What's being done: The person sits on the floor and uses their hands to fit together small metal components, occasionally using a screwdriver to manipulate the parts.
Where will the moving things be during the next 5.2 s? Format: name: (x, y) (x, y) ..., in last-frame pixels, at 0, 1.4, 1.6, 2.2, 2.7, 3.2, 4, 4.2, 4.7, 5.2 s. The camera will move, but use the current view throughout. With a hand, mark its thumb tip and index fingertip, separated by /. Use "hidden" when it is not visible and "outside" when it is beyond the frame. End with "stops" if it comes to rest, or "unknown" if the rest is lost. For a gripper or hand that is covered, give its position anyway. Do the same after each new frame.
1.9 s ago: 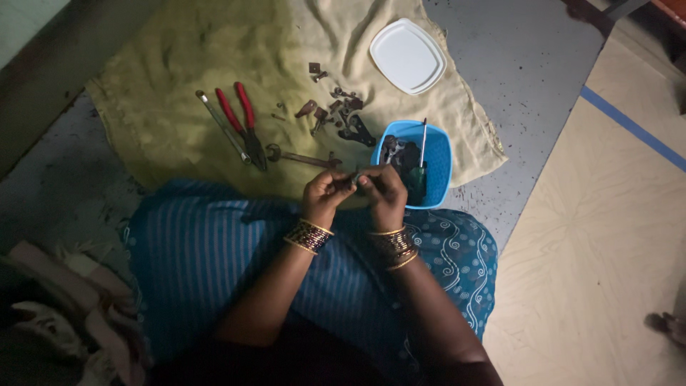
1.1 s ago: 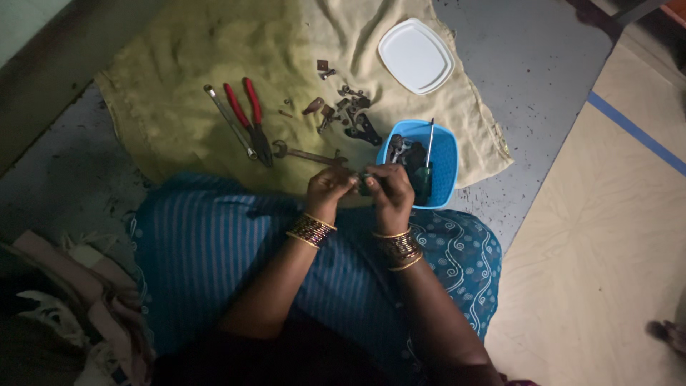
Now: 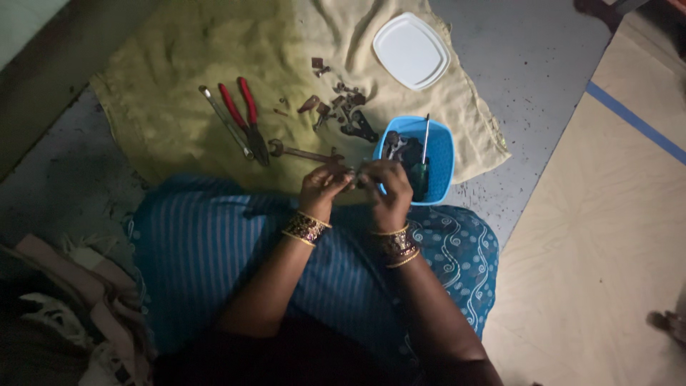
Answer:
left hand: (347, 178)/(347, 171) (349, 180)/(354, 175) (344, 178)/(345, 172) (345, 179)/(344, 162) (347, 180)/(347, 170) (353, 182)/(348, 175) (359, 179)/(356, 169) (361, 183)/(353, 174) (341, 169)/(345, 161) (348, 176)/(347, 162)

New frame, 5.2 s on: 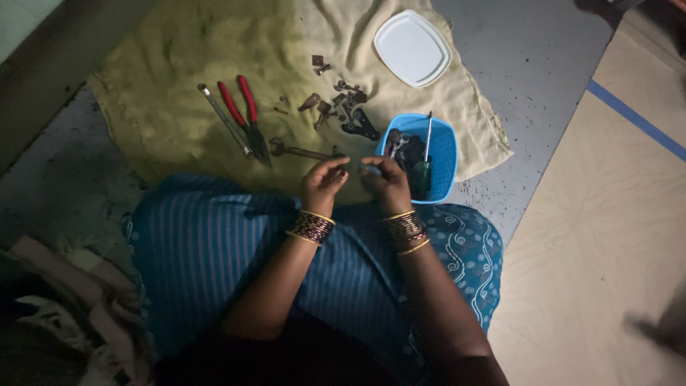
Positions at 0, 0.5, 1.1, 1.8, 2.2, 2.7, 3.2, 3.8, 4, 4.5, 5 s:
small teal rag: (370, 170) (358, 174) (362, 178) (359, 182) (358, 185) (358, 187) (362, 190) (357, 189) (364, 187) (409, 168) (378, 163)
small dark metal screw: (344, 167) (350, 170) (355, 173) (352, 175) (352, 178) (354, 181) (357, 182) (355, 173) (354, 172) hidden hidden
left hand: (347, 175)/(346, 160) (353, 177)/(350, 162) (355, 178)/(355, 164) (347, 177)/(350, 163) (350, 179)/(350, 171) (348, 183)/(351, 172) (354, 184)/(352, 175) (355, 178)/(350, 169) (356, 176)/(354, 163) stops
right hand: (365, 173)/(367, 163) (365, 176)/(366, 170) (368, 174)/(366, 174) (361, 178)/(361, 175) (363, 176)/(360, 176) (361, 180)/(361, 179) (366, 182)/(360, 180) (360, 183)/(352, 178) (376, 172)/(366, 170) (430, 158)/(416, 154) (379, 172)/(375, 155)

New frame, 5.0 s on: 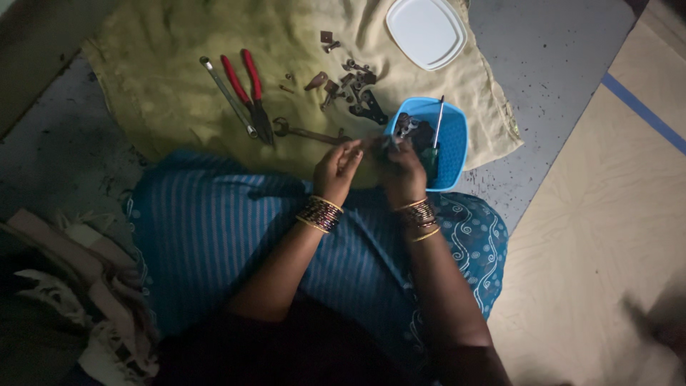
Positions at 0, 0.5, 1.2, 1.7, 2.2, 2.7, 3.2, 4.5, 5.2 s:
small teal rag: (386, 147) (360, 152) (398, 141) (383, 152) (358, 159) (353, 164) (366, 171) (378, 179) (380, 175)
small metal bolt: (327, 101) (327, 101) (327, 101) (327, 101) (327, 101) (330, 100) (362, 96) (369, 156) (372, 158)
left hand: (361, 154)/(358, 144) (360, 162)/(353, 155) (317, 110)/(316, 108) (314, 106)/(313, 105) (325, 114)/(318, 110) (325, 109)/(317, 99) (352, 96)/(348, 87) (363, 158)/(364, 149) (365, 158)/(361, 150)
right hand: (387, 157)/(384, 138) (373, 156)/(367, 151) (408, 142)/(406, 136) (390, 150)/(387, 143) (369, 162)/(364, 154) (359, 165)/(357, 157) (381, 144)/(374, 153) (373, 155)/(365, 159) (377, 164)/(371, 154)

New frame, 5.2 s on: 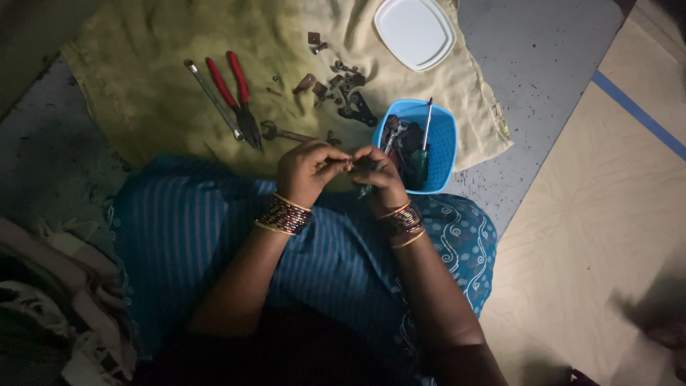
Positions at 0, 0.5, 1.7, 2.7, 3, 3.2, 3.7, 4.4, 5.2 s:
small teal rag: (364, 180) (363, 184) (359, 176) (350, 187) (360, 172) (352, 182) (358, 172) (345, 180) (343, 178)
right hand: (361, 169)/(355, 159) (363, 161)/(352, 162) (356, 170)/(351, 161) (346, 173)/(339, 168) (342, 184)/(344, 169) (344, 178)/(342, 169) (337, 181)/(345, 167) (344, 172)/(340, 165) (344, 164)/(337, 159)

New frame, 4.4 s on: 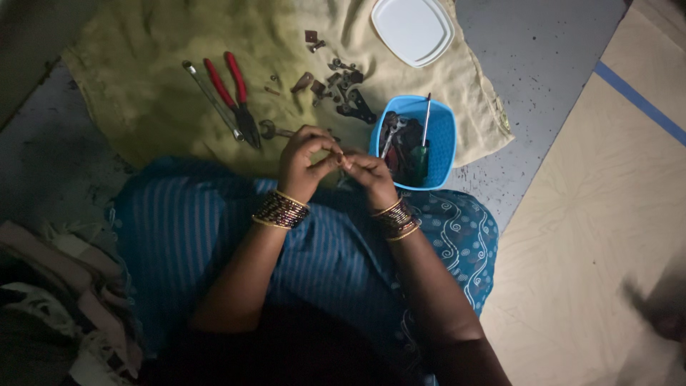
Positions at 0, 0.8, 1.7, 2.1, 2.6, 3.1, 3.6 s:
small teal rag: (346, 177) (344, 175) (369, 161) (376, 158) (364, 170) (366, 170) (363, 178)
right hand: (344, 169)/(340, 162) (345, 161)/(338, 156) (359, 162)/(356, 153) (364, 165)/(363, 154) (358, 155)/(354, 155) (364, 151)/(360, 150) (356, 166)/(351, 154)

